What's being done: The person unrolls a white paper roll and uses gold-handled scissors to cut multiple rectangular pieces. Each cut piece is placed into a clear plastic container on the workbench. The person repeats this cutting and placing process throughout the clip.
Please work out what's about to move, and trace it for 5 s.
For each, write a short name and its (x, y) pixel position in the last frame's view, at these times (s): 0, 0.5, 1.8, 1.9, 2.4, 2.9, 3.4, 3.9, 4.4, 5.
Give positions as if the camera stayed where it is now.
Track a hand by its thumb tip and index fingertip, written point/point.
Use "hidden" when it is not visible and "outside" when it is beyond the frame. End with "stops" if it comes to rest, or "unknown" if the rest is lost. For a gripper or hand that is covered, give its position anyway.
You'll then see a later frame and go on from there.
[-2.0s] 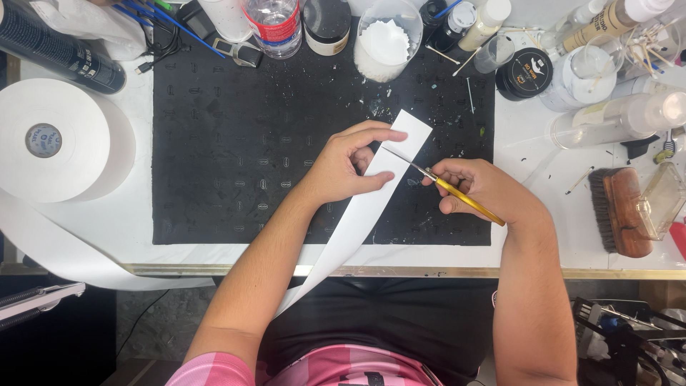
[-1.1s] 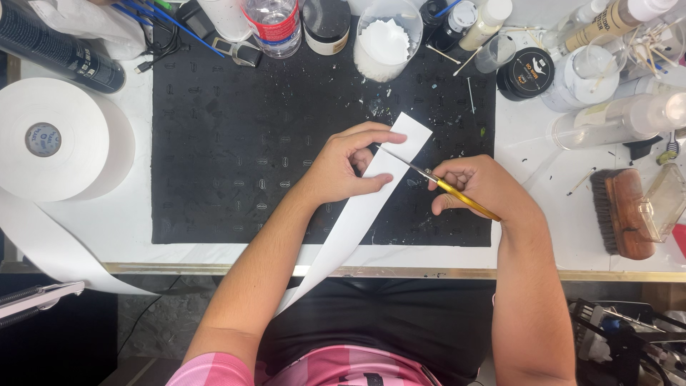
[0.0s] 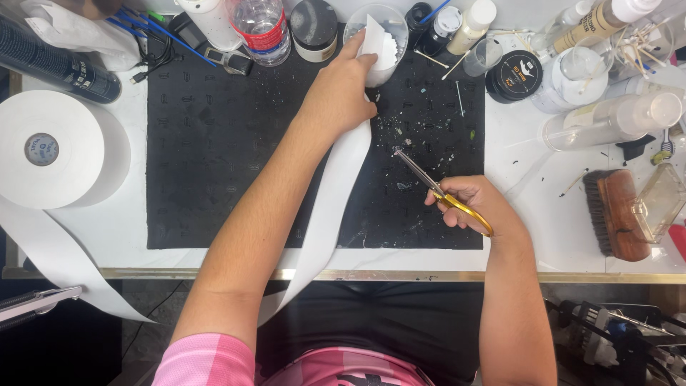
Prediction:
gold-handled scissors: (441, 194) (457, 177) (457, 194) (449, 201) (420, 186) (418, 186) (421, 186) (437, 191) (452, 188) (436, 171)
long white paper strip: (332, 197) (370, 210) (346, 217) (345, 219) (344, 222) (344, 223) (340, 223) (349, 188) (379, 195) (388, 227)
cut white paper piece: hidden hidden hidden hidden hidden hidden (383, 136) (370, 43) (393, 48) hidden
left hand: (366, 109)/(374, 57) (402, 144)/(405, 84) (373, 180)/(387, 138) (373, 183)/(388, 141) (372, 185)/(387, 140) (372, 185)/(386, 140) (371, 183)/(384, 132) (371, 98)/(373, 36) (382, 114)/(390, 45) (401, 191)/(379, 145)
right hand: (439, 208)/(430, 203) (435, 196)/(435, 179) (454, 215)/(436, 196) (448, 224)/(429, 203) (422, 217)/(405, 194) (412, 216)/(410, 195) (424, 207)/(417, 196) (445, 221)/(424, 201) (434, 205)/(431, 188) (401, 186)/(412, 171)

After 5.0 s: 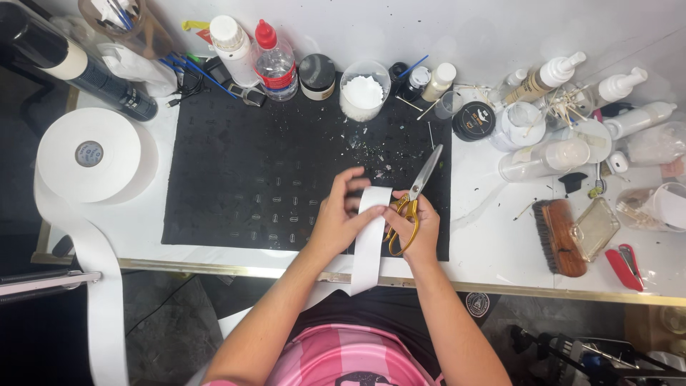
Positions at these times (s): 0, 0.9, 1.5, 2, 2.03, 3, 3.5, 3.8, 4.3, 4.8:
gold-handled scissors: (413, 197) (407, 243) (387, 225) (390, 227) (390, 227) (408, 223) (413, 202) (421, 198) (423, 215) (397, 217)
long white paper strip: (369, 242) (324, 242) (327, 247) (326, 248) (327, 248) (346, 219) (363, 246) (369, 243) (335, 235) (336, 238)
cut white paper piece: hidden hidden hidden (366, 184) (366, 184) (365, 96) hidden hidden hidden hidden
left hand: (380, 210)/(362, 171) (345, 219)/(362, 182) (351, 219)/(372, 183) (351, 221)/(371, 182) (351, 221)/(371, 181) (349, 144)/(372, 98) (389, 200)/(387, 151) (382, 201)/(371, 168) (349, 204)/(362, 169) (356, 207)/(376, 171)
right hand: (383, 209)/(392, 197) (406, 259)/(392, 245) (386, 247)/(377, 234) (385, 246)/(384, 238) (386, 247)/(385, 239) (412, 243)/(396, 235) (389, 220)/(398, 202) (389, 208)/(402, 194) (425, 236)/(409, 218) (402, 229)/(386, 224)

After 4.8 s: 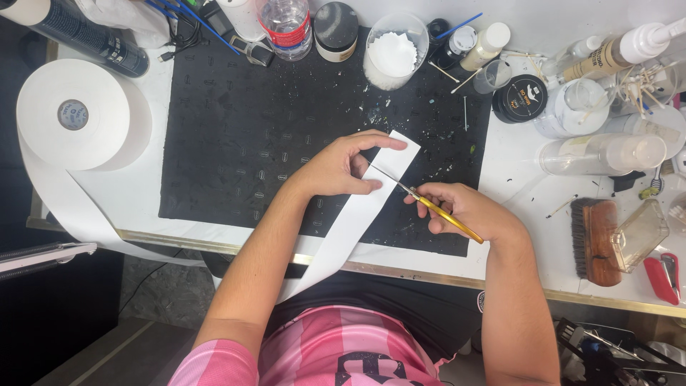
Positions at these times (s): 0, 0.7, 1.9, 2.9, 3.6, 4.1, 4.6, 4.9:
gold-handled scissors: (420, 198) (421, 197) (458, 192) (461, 192) (422, 206) (422, 205) (427, 203) (436, 206)
long white paper strip: (352, 222) (351, 222) (372, 200) (366, 213) (355, 231) (354, 232) (348, 226) (365, 184)
cut white paper piece: hidden (396, 155) (398, 55) hidden hidden hidden hidden hidden
cut white paper piece: hidden hidden hidden hidden hidden hidden (390, 150) (389, 55)
left hand: (375, 188)/(402, 148) (375, 191)/(402, 149) (380, 121)/(402, 54) (375, 169)/(359, 166) (378, 208)/(399, 167) (377, 209)/(398, 166) (376, 197)/(395, 147) (383, 122)/(394, 55)
right hand: (424, 213)/(406, 205) (417, 215)/(413, 208) (470, 218)/(437, 200) (447, 211)/(439, 192) (426, 204)/(413, 214) (423, 226)/(416, 216) (425, 219)/(423, 217) (431, 221)/(425, 219)

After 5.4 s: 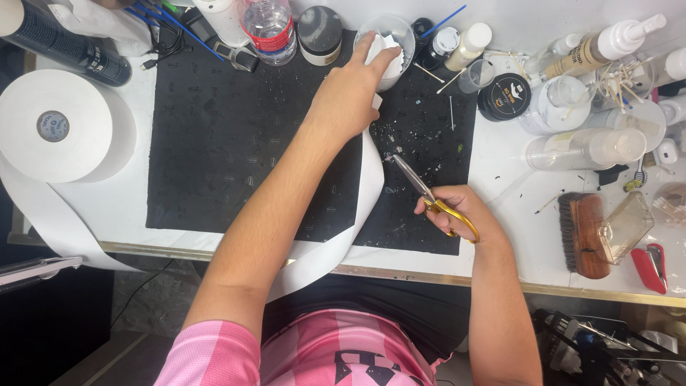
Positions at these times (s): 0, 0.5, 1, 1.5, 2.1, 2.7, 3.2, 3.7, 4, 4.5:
gold-handled scissors: (433, 202) (433, 172) (432, 177) (422, 205) (414, 198) (419, 197) (425, 199) (440, 193) (432, 169) (436, 166)
long white paper strip: (370, 188) (383, 232) (356, 224) (347, 226) (345, 227) (338, 221) (367, 193) (380, 199) (397, 232) (394, 231)
cut white paper piece: hidden hidden hidden hidden hidden (384, 129) (383, 52) hidden hidden hidden
left hand: (368, 116)/(395, 47) (399, 180)/(391, 127) (369, 181)/(376, 159) (366, 191)/(385, 150) (367, 194)/(386, 153) (365, 175)/(382, 126) (376, 106)/(382, 51) (382, 135)/(390, 92) (401, 185)/(396, 145) (394, 188)/(367, 167)
right hand: (426, 213)/(420, 211) (400, 186)/(411, 172) (415, 194)/(414, 180) (423, 234)/(410, 215) (415, 214)/(404, 210) (426, 209)/(418, 211) (423, 218)/(416, 214) (431, 213)/(420, 199) (408, 191)/(412, 172) (401, 181)/(414, 165)

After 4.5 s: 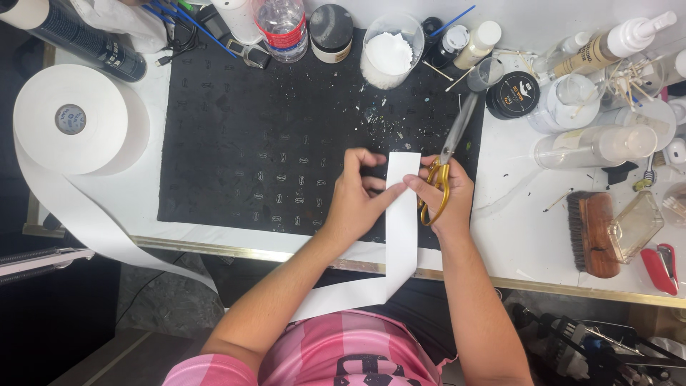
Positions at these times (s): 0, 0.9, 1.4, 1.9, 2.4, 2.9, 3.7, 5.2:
gold-handled scissors: (443, 164) (422, 200) (419, 197) (419, 197) (419, 198) (441, 198) (439, 170) (432, 208)
long white paper strip: (401, 228) (357, 227) (351, 225) (350, 224) (347, 223) (377, 195) (387, 227) (354, 229)
cut white paper piece: hidden hidden hidden hidden (389, 148) (382, 56) hidden hidden
left hand: (402, 184)/(376, 164) (373, 199)/(393, 162) (372, 199)/(392, 163) (371, 199)/(391, 163) (372, 194)/(392, 148) (383, 120)/(395, 65) (402, 179)/(380, 162) (376, 203)/(400, 166)
right hand: (408, 179)/(421, 164) (423, 207)/(412, 208) (421, 214)/(413, 208) (416, 221)/(416, 211) (419, 211)/(418, 211) (457, 218)/(430, 213) (408, 188)/(418, 176) (432, 229)/(430, 222)

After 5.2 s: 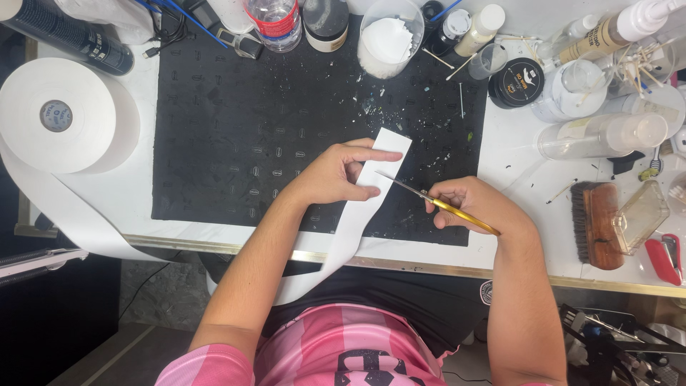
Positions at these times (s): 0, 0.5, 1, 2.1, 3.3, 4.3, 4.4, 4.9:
gold-handled scissors: (432, 199) (430, 199) (429, 199) (420, 197) (445, 201) (469, 165) (456, 164) (447, 153)
long white paper strip: (352, 224) (353, 224) (352, 224) (355, 224) (376, 177) (424, 215) (414, 231) (391, 218)
left hand: (374, 196)/(398, 158) (374, 197)/(399, 157) (373, 197)/(397, 158) (376, 199)/(401, 162) (382, 98)/(397, 36) (423, 155)/(420, 112) (424, 180)/(422, 139) (409, 186)/(394, 175)
right hand: (432, 221)/(430, 214) (429, 221)/(427, 214) (426, 223)/(428, 214) (421, 223)/(416, 211) (439, 209)/(434, 211) (446, 185)/(447, 167) (432, 185)/(435, 165) (417, 171)/(428, 150)

